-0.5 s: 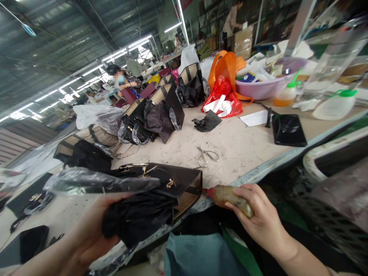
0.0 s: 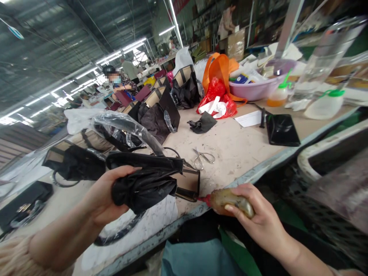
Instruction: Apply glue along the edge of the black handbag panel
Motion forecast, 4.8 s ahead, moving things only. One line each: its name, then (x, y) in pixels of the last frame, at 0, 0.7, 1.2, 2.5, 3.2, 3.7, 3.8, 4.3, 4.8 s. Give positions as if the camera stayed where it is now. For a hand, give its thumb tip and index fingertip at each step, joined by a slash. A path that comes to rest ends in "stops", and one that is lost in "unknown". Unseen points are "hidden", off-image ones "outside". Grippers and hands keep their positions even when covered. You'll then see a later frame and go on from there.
black handbag with tan sides: (155, 181) (154, 185) (158, 177) (162, 171) (161, 171) (161, 171) (161, 170) (163, 168) (164, 167)
amber glue bottle with red nozzle: (229, 202) (232, 203) (229, 194) (233, 199) (233, 195) (234, 186) (232, 190) (234, 185) (234, 187)
left hand: (136, 175)/(147, 170) (134, 180)/(143, 173) (140, 171)/(149, 165) (145, 160)/(154, 152) (144, 162)/(150, 150) (145, 160)/(152, 151) (145, 160)/(152, 151) (148, 157)/(154, 148) (151, 155)/(156, 144)
right hand: (230, 202)/(233, 193) (232, 203)/(235, 194) (230, 199)/(232, 189) (233, 195)/(238, 189) (234, 192)/(239, 186) (235, 187)/(242, 180) (234, 190)/(239, 182) (235, 185)/(241, 178) (235, 187)/(240, 180)

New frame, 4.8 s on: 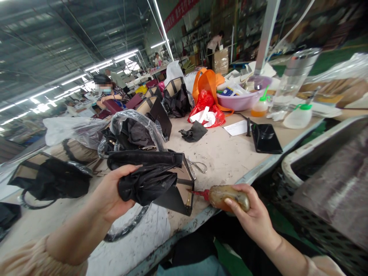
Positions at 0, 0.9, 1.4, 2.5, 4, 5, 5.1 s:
black handbag with tan sides: (155, 181) (163, 176) (165, 175) (167, 172) stops
amber glue bottle with red nozzle: (227, 198) (225, 190) (225, 191) (224, 194) (224, 190) (227, 186) (228, 184)
left hand: (141, 168)/(146, 156) (147, 164)/(153, 156) (150, 160)/(156, 154) (154, 156)/(160, 154) (156, 154)/(159, 153) (157, 154)/(161, 151) (157, 154)/(161, 151)
right hand: (228, 197)/(232, 190) (226, 191)/(231, 184) (226, 193)/(229, 184) (225, 197)/(227, 188) (225, 193)/(228, 184) (228, 186)/(234, 180) (231, 185)/(237, 178)

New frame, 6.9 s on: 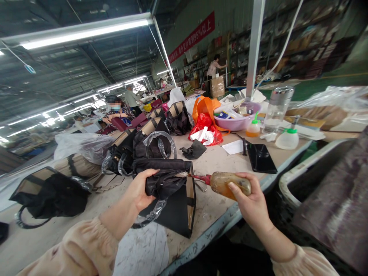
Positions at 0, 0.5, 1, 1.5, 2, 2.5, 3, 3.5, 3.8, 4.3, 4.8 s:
amber glue bottle with red nozzle: (228, 185) (227, 194) (230, 178) (228, 187) (228, 178) (230, 181) (227, 181) (226, 181) (227, 173) (230, 176) (228, 177)
right hand: (231, 183)/(237, 178) (228, 191)/(233, 186) (232, 176)/(239, 172) (229, 184)/(234, 179) (231, 175)/(237, 170) (232, 177)/(238, 173) (229, 177)/(235, 172) (228, 176)/(234, 172) (229, 171)/(236, 166) (230, 172)/(237, 168) (231, 174)/(238, 170)

